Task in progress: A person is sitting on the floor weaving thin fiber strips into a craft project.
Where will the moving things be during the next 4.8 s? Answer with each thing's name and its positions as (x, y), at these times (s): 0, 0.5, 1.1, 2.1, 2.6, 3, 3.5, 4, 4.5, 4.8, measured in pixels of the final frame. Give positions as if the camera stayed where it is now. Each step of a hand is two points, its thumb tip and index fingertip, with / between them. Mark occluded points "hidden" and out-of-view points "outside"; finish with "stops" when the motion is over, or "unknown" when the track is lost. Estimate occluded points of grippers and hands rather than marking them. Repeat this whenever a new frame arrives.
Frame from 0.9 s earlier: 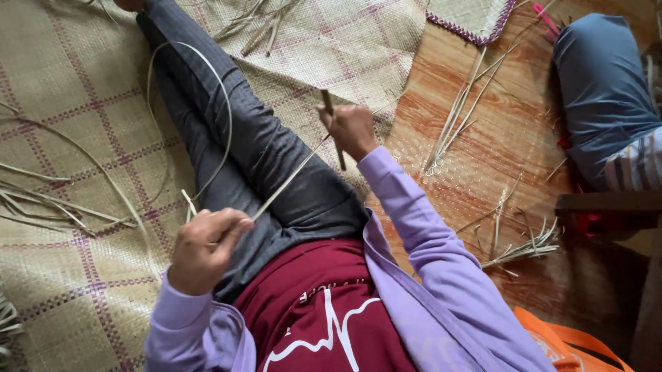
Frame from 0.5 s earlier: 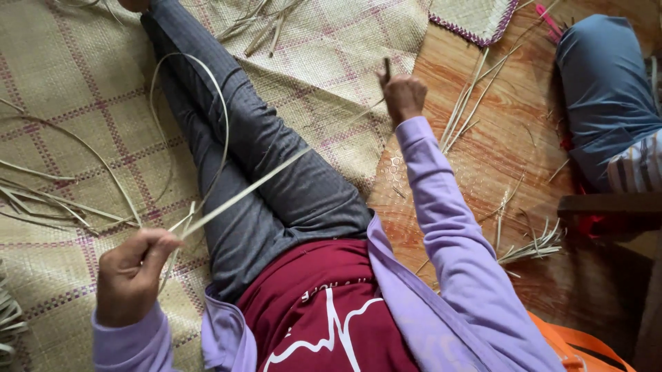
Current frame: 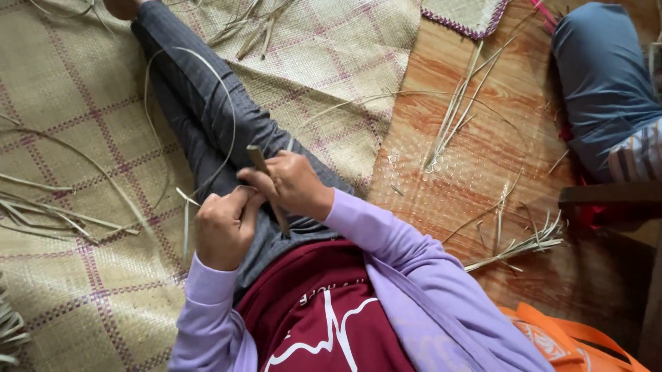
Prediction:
long thin pale fiber strip: (240, 188) (231, 202) (244, 185) (240, 176) (257, 190) (234, 191) (227, 183) (243, 194) (218, 173) (216, 196)
flat bamboo scraping stick: (269, 190) (342, 118) (266, 182) (345, 156) (265, 187) (325, 171) (319, 178) (272, 181) (351, 156) (301, 178)
left hand: (260, 196)/(255, 206) (189, 232)/(190, 234) (258, 191)/(256, 199) (232, 185)/(236, 189) (253, 193)/(255, 201) (209, 199)/(212, 202) (214, 196)/(221, 196) (234, 198)/(234, 202) (94, 198)/(105, 205) (162, 177)/(154, 169)
right hand: (250, 174)/(257, 183) (328, 101)/(344, 113) (248, 163)/(255, 171) (325, 133)/(320, 135) (265, 182)/(280, 204) (323, 152)/(336, 175) (313, 146)/(305, 153) (271, 171)/(284, 192) (348, 133)/(358, 156) (297, 158)/(306, 182)

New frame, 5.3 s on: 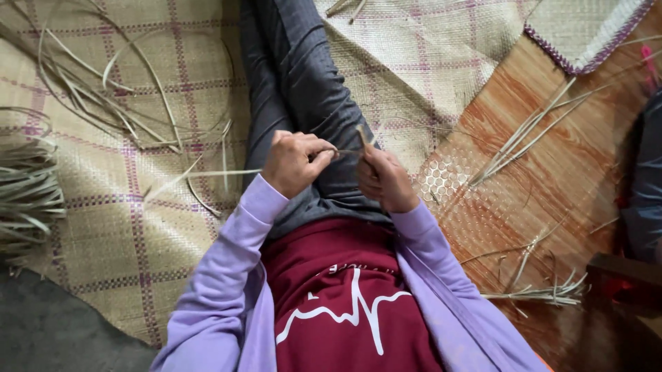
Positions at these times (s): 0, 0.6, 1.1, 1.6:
long thin pale fiber strip: (246, 172) (303, 141) (333, 153) (341, 156)
flat bamboo scraping stick: (369, 160) (443, 161) (383, 174) (362, 166)
left hand: (332, 154)/(334, 153) (272, 141)/(272, 142) (323, 155)/(322, 166) (340, 161)/(331, 172)
right hand: (370, 146)/(376, 171) (461, 139)/(451, 167) (372, 157)/(373, 161) (349, 150)/(343, 146)

